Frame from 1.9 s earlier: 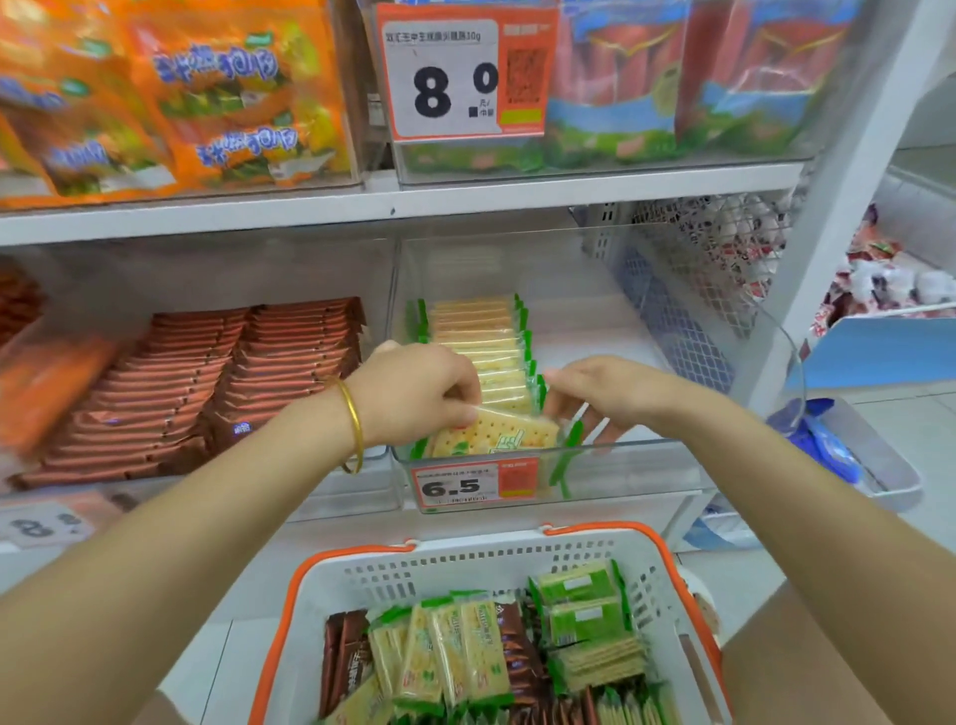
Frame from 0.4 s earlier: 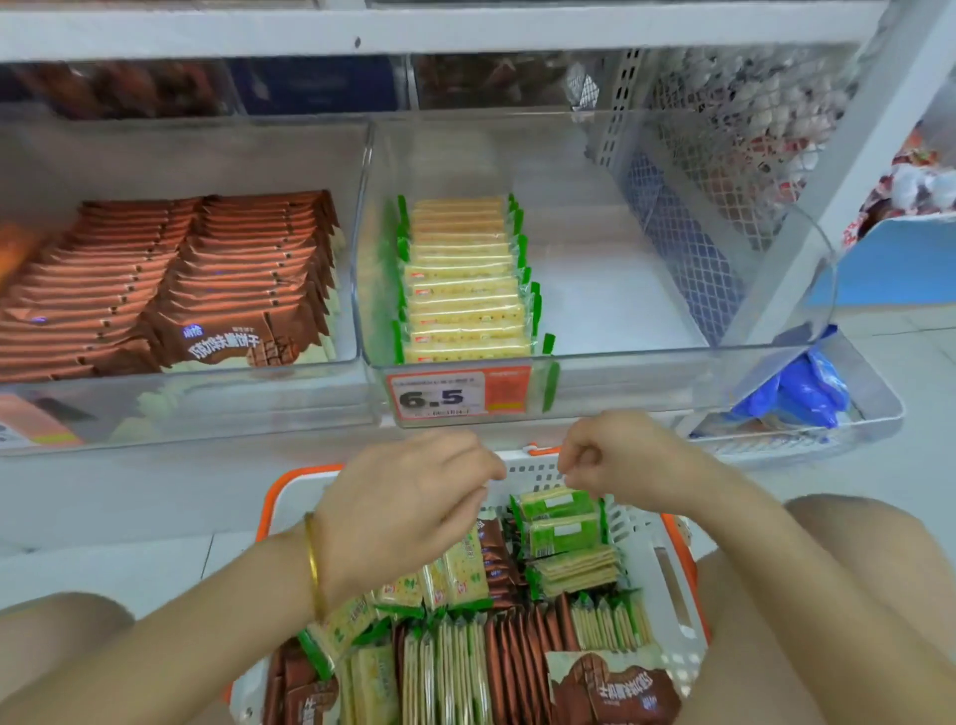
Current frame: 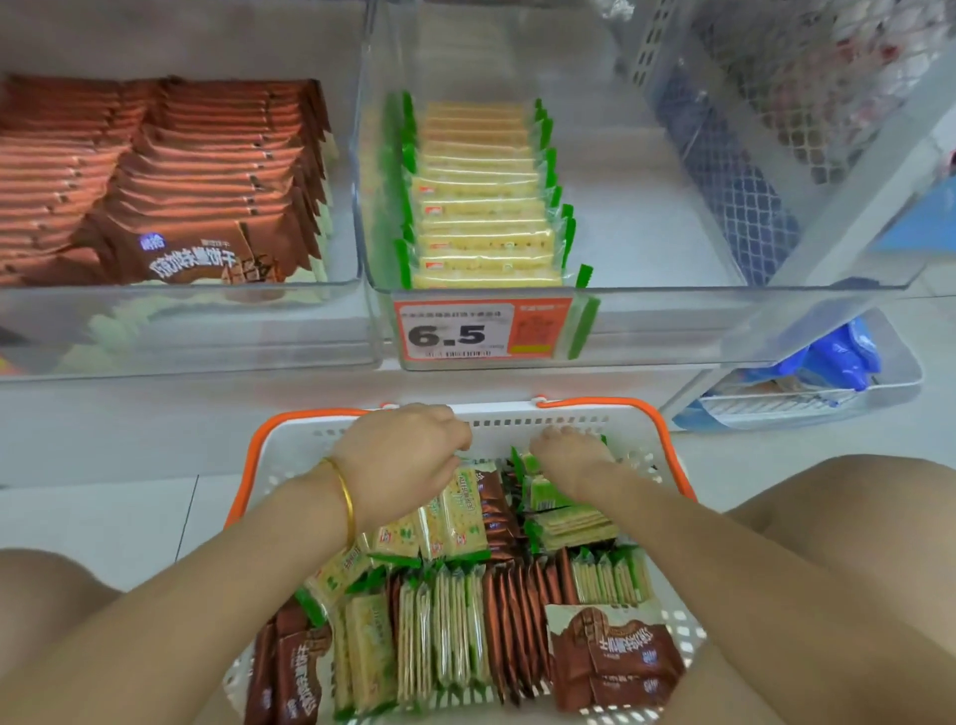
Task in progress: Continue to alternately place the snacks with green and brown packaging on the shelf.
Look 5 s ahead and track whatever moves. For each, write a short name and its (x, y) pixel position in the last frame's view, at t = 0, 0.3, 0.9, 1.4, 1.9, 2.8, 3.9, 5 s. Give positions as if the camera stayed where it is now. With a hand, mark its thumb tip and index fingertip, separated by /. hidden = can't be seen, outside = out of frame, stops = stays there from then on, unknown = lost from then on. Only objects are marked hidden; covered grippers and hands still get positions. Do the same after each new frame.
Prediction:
green-edged cracker packet: (550, 466) (552, 470) (479, 505) (492, 387) (609, 166) (526, 291) (501, 309) (491, 308)
left hand: (468, 441)/(480, 424) (453, 445)/(458, 436) (490, 547)/(496, 460) (436, 386)/(448, 299) (430, 105)/(465, 69) (507, 268)/(512, 269) (491, 287)/(468, 286) (363, 168)/(388, 160)
right hand: (570, 465)/(543, 448) (574, 482)/(545, 468) (502, 483)/(483, 469) (553, 369)/(536, 349) (659, 157)/(650, 127) (604, 293)/(580, 299) (576, 282)/(587, 290) (550, 297)/(590, 279)

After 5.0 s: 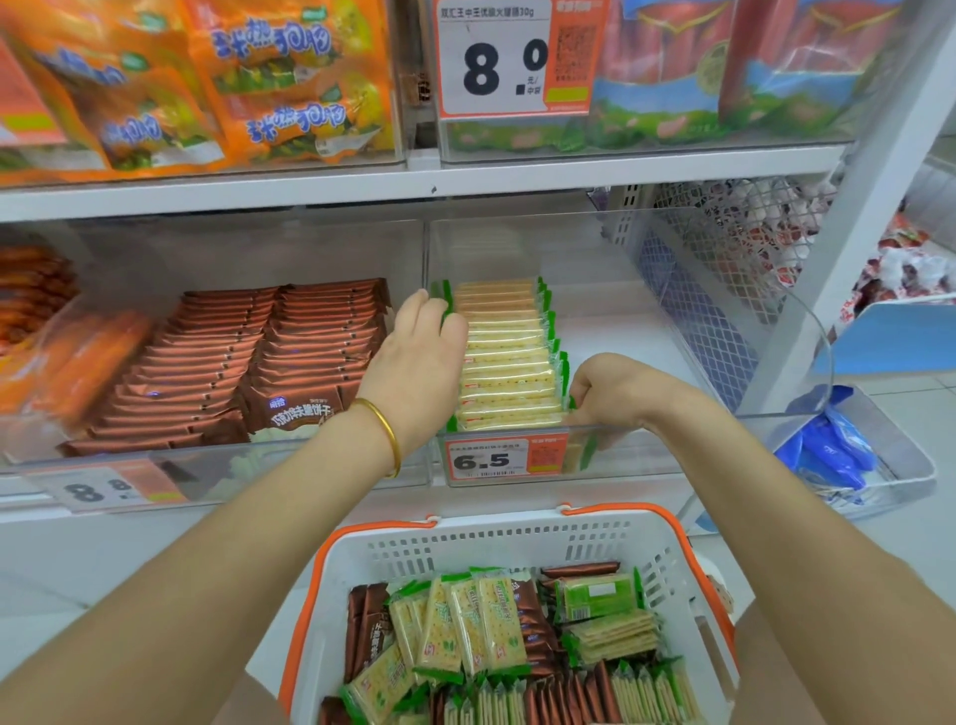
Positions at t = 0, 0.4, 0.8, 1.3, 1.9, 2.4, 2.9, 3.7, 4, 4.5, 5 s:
green-edged cracker packet: (502, 623) (502, 623) (502, 623) (502, 623) (491, 588) (576, 539) (617, 307) (581, 293) stops
green-edged cracker packet: (609, 628) (609, 628) (609, 628) (609, 628) (609, 628) (609, 628) (609, 628) (609, 628) (609, 628) (609, 628) (607, 606)
left hand: (426, 353)/(440, 342) (422, 362)/(444, 345) (430, 413)/(446, 386) (407, 601)/(415, 594) (487, 647)/(467, 577) (560, 567)/(575, 535) (556, 342)/(546, 315) (550, 349)/(531, 317) (559, 338)/(538, 308) (554, 632)/(562, 609) (519, 668)/(537, 613)
right hand: (559, 427)/(585, 416) (550, 431)/(571, 413) (565, 390)/(581, 379) (497, 625)/(510, 607) (473, 582)/(478, 596) (585, 555)/(574, 500) (612, 306)/(630, 290) (598, 282)/(589, 252) (602, 276)/(594, 248) (620, 598)/(611, 582) (612, 597)/(616, 602)

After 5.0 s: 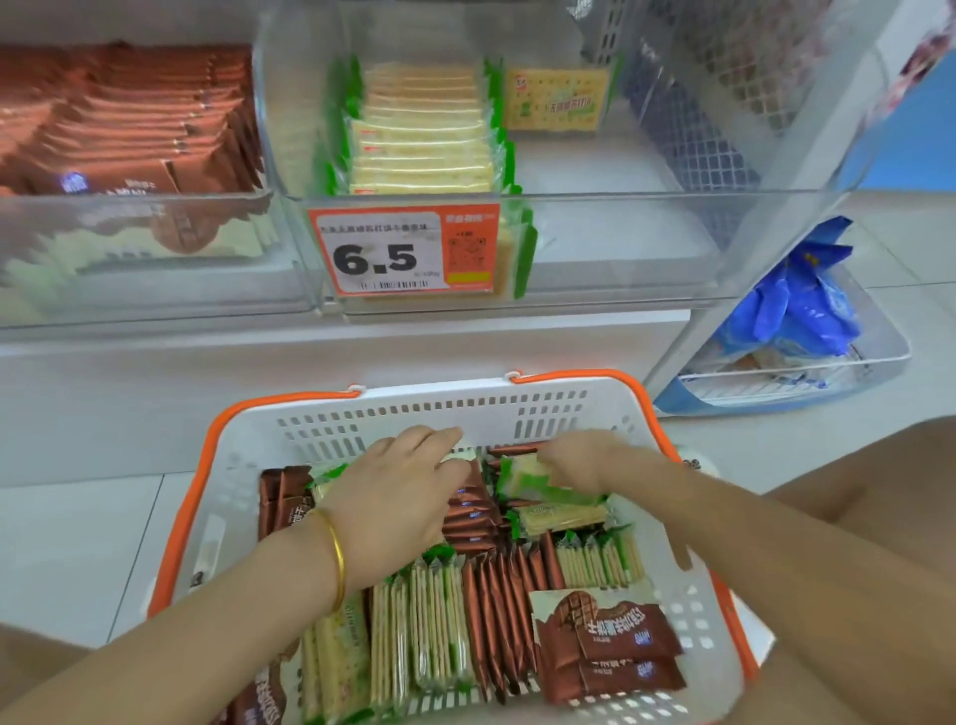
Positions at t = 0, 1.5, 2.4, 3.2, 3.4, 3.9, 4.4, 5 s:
green-edged cracker packet: (550, 480) (594, 134) (561, 127) (558, 110) (556, 103) stops
green-edged cracker packet: (545, 468) (545, 468) (545, 468) (545, 468) (545, 468) (535, 474) (497, 438) (554, 245)
left hand: (437, 536)/(463, 479) (489, 140)/(477, 175) (485, 155)/(474, 207) (485, 158)/(464, 188) (524, 198)/(511, 177) (461, 475)/(463, 441) (513, 522)/(510, 398) (524, 220)/(523, 189)
right hand: (555, 470)/(559, 474) (591, 117)/(602, 89) (552, 135)/(570, 75) (553, 60)/(564, 7) (603, 104)/(617, 80) (568, 474)/(545, 450) (492, 427)/(507, 436) (581, 251)/(566, 231)

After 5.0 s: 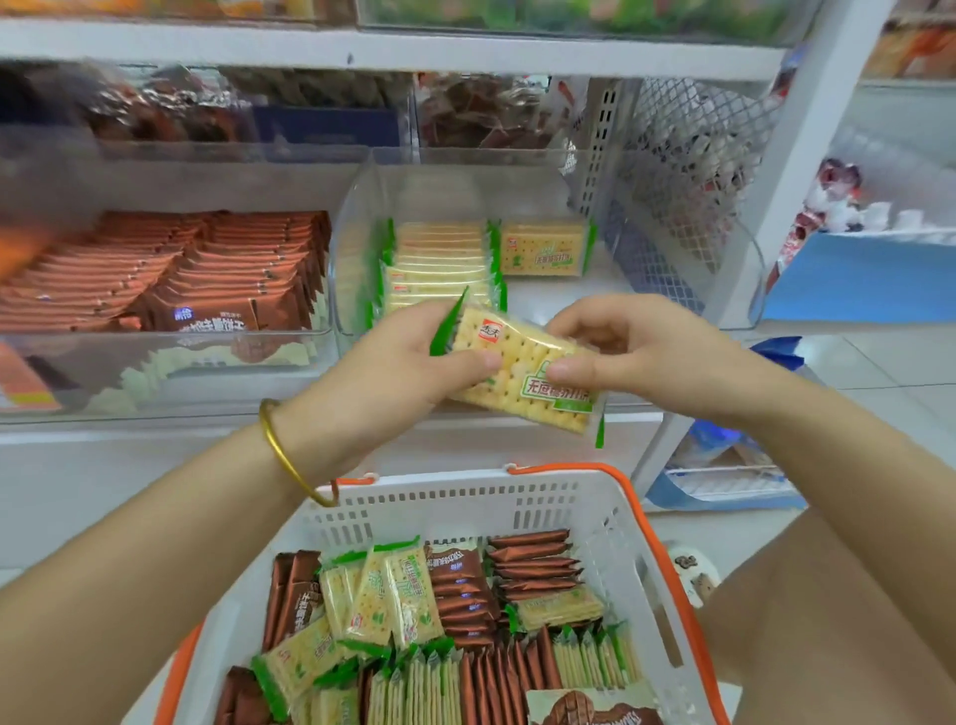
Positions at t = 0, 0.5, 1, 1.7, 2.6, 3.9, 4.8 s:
green-edged cracker packet: (523, 371) (551, 261) (546, 249) (541, 255) (541, 255) (541, 255) hidden
green-edged cracker packet: (554, 608) (554, 608) (554, 608) (554, 608) (542, 605) (578, 241) (543, 262)
left hand: (503, 353)/(504, 330) (483, 290)/(477, 317) (477, 294)/(489, 307) (483, 309)/(483, 304) (451, 532)/(439, 538) (473, 303)/(468, 285) (483, 322)/(464, 345)
right hand: (541, 375)/(534, 359) (548, 261)/(567, 244) (546, 258)/(563, 215) (536, 320)/(557, 313) (554, 626)/(555, 606) (571, 247)/(591, 222) (558, 251)/(547, 226)

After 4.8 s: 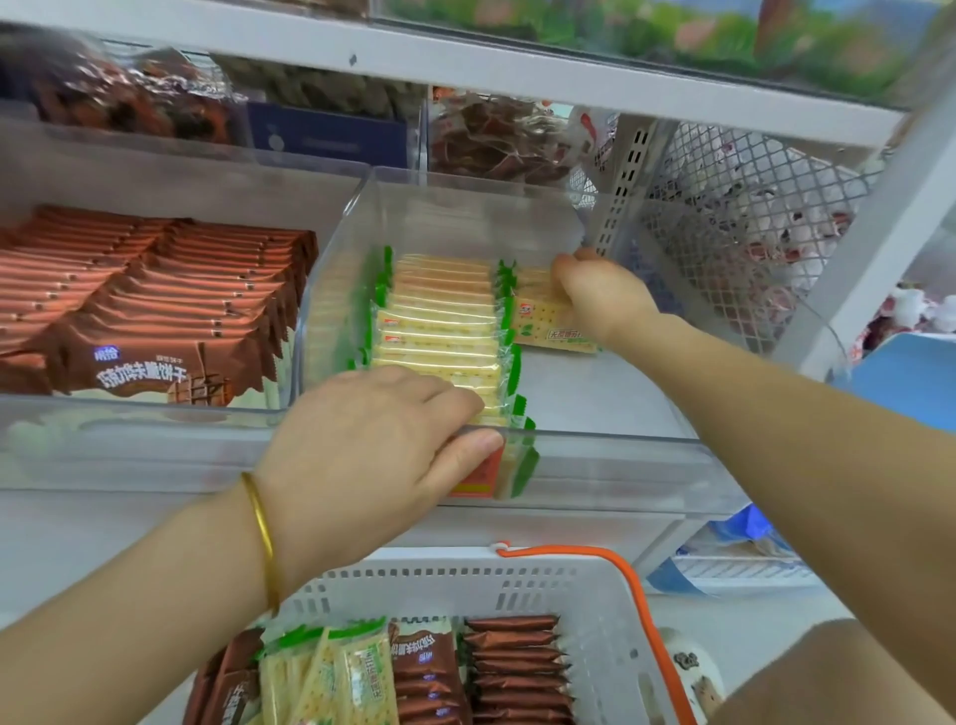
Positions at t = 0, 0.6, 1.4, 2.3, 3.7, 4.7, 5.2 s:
green-edged cracker packet: (366, 677) (366, 677) (386, 676) (644, 295) (564, 361) (564, 361) hidden
green-edged cracker packet: (320, 685) (320, 685) (320, 685) (320, 685) (320, 685) (402, 655) (622, 417)
left hand: (496, 424)/(465, 435) (380, 629)/(384, 585) (317, 696)/(347, 615) (542, 322)/(524, 246) (295, 672)/(309, 609) (378, 677)/(382, 615) (584, 388)/(572, 289)
right hand: (578, 308)/(568, 278) (451, 628)/(444, 605) (385, 657)/(388, 619) (638, 301)/(666, 258) (370, 653)/(367, 632) (448, 663)/(434, 627) (601, 421)/(607, 359)

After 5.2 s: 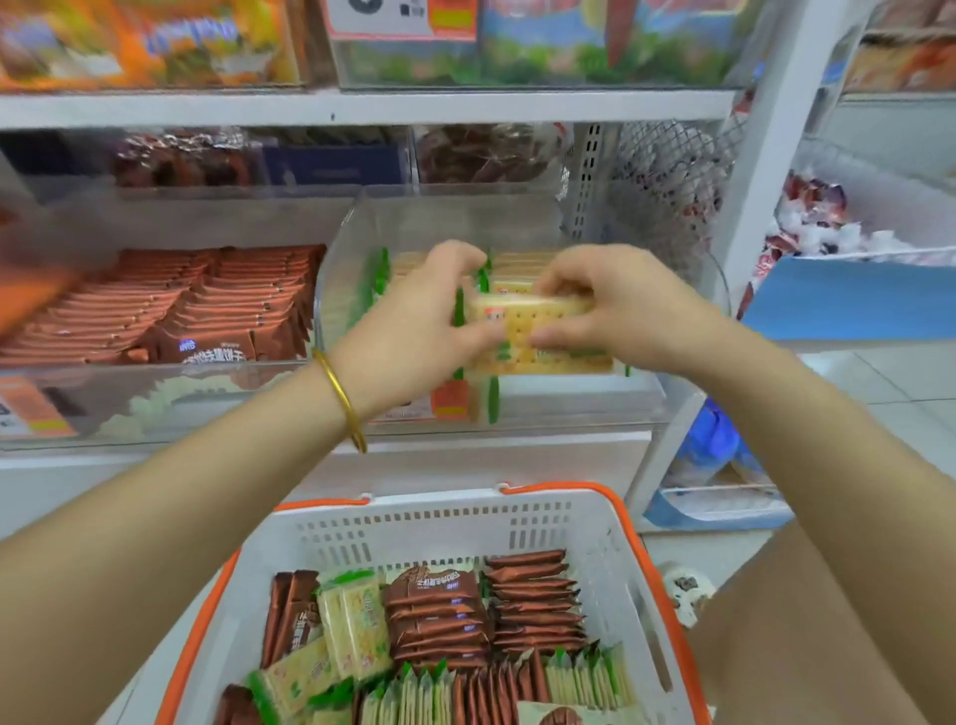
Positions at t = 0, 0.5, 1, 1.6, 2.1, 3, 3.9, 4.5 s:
green-edged cracker packet: (541, 333) (533, 301) (535, 305) (520, 308) (520, 308) (520, 308) hidden hidden
green-edged cracker packet: (360, 625) (360, 625) (360, 625) (360, 625) (363, 631) (482, 400) (532, 309) (528, 306)
left hand: (505, 312)/(494, 248) (483, 321)/(469, 332) (481, 311)/(469, 331) (305, 541)/(315, 507) (256, 544)/(272, 525) (490, 401)/(482, 370) (479, 326)/(460, 363) (469, 332)/(471, 318)
right hand: (521, 335)/(528, 295) (524, 299)/(527, 275) (526, 295)/(534, 262) (375, 561)/(375, 544) (362, 605)/(352, 569) (494, 405)/(485, 357) (525, 316)/(527, 281) (517, 291)/(532, 263)

